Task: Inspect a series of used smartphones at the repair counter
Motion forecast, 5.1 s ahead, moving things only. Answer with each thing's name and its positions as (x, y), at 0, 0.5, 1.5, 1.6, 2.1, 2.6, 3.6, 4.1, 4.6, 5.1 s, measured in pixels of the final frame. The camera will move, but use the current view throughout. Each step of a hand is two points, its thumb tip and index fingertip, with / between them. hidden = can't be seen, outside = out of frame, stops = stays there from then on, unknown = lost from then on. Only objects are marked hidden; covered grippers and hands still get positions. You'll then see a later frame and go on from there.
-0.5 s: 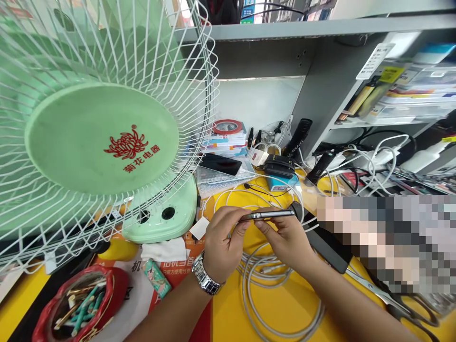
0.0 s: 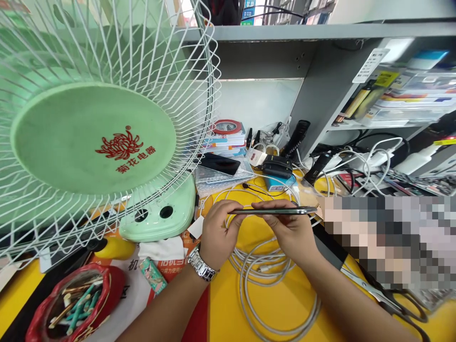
black smartphone with silver edges: (271, 211) (257, 205) (256, 215) (255, 215) (252, 217) (251, 217) (250, 217) (245, 206) (248, 210) (252, 215)
left hand: (243, 214)/(245, 209) (231, 209)/(232, 207) (243, 222)/(249, 221) (245, 223)/(249, 220) (244, 221)/(246, 216) (243, 220)/(245, 215) (241, 221)/(245, 216) (233, 214)/(233, 208) (235, 216)/(234, 209) (237, 219)/(239, 214)
right hand: (260, 216)/(263, 210) (277, 203)/(285, 197) (270, 215)/(262, 212) (270, 216)/(261, 213) (263, 218)/(262, 213) (264, 219)/(261, 213) (262, 218)/(261, 211) (434, 249)/(443, 238) (442, 255)/(454, 243) (319, 238)/(321, 211)

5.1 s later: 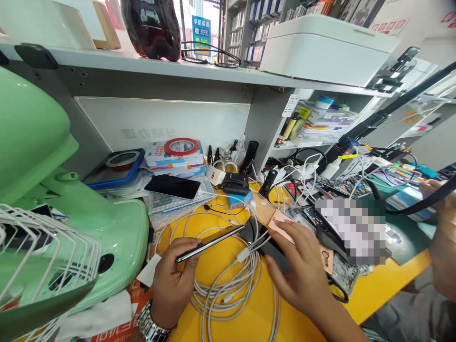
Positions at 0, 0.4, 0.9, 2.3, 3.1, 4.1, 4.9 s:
black smartphone with silver edges: (210, 244) (216, 249) (216, 248) (221, 247) (221, 246) (218, 252) (215, 256)
left hand: (195, 253)/(195, 248) (199, 258)/(203, 256) (200, 260)/(200, 252) (207, 254)/(201, 243) (203, 252)/(199, 241) (204, 255)/(198, 250) (195, 252)/(194, 255)
right hand: (269, 256)/(268, 232) (241, 242)/(233, 236) (245, 244)/(236, 241) (239, 247)/(241, 243) (241, 248)/(242, 242) (238, 254)/(239, 248) (235, 261)/(236, 254)

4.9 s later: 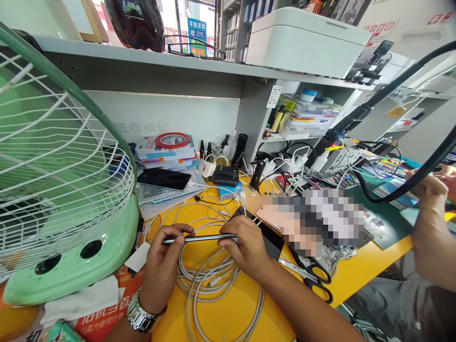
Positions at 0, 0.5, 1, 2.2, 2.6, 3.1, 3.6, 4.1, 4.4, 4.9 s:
left hand: (181, 235)/(180, 239) (178, 234)/(181, 231) (178, 237)/(179, 229) (181, 234)/(184, 233) (198, 239)/(188, 237) (197, 241)/(186, 240) (190, 239)/(183, 235) stops
right hand: (219, 241)/(221, 236) (218, 247)/(220, 240) (213, 250)/(217, 243) (220, 246)/(221, 238) (226, 237)/(226, 232) (226, 237)/(227, 233) (255, 232)/(254, 216) (327, 231)/(332, 222) (334, 233)/(339, 224) (332, 228)/(336, 219)

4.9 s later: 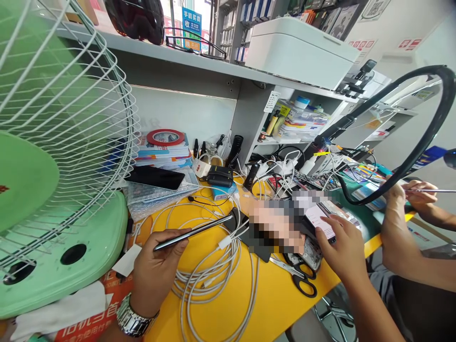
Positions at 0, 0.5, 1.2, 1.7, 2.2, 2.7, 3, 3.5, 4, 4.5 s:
right hand: (318, 228)/(321, 220) (320, 225)/(320, 217) (318, 225)/(319, 218) (317, 226)/(316, 221) (320, 224)/(320, 220) (330, 229)/(326, 219) (285, 238)/(279, 228) (244, 268)/(235, 263) (243, 272)/(235, 250) (243, 274)/(231, 251)

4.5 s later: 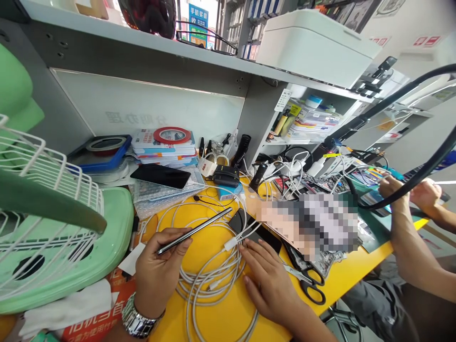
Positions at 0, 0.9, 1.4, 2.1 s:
right hand: (249, 277)/(237, 253) (251, 280)/(237, 264) (249, 281)/(235, 267) (272, 276)/(260, 261)

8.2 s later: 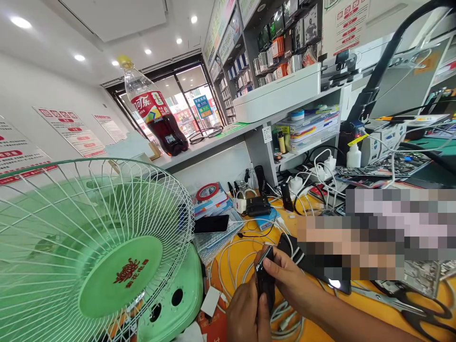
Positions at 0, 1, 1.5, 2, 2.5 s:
black smartphone with silver edges: (265, 281) (258, 269) (249, 268) (254, 271) (252, 279)
left hand: (260, 299)/(261, 275) (257, 287)/(257, 273) (254, 286)/(246, 262) (251, 294)/(253, 271) (251, 294)/(252, 276)
right hand: (263, 260)/(260, 264) (264, 240)/(256, 241) (251, 279)/(249, 242) (258, 257)/(249, 262) (255, 256)/(245, 277)

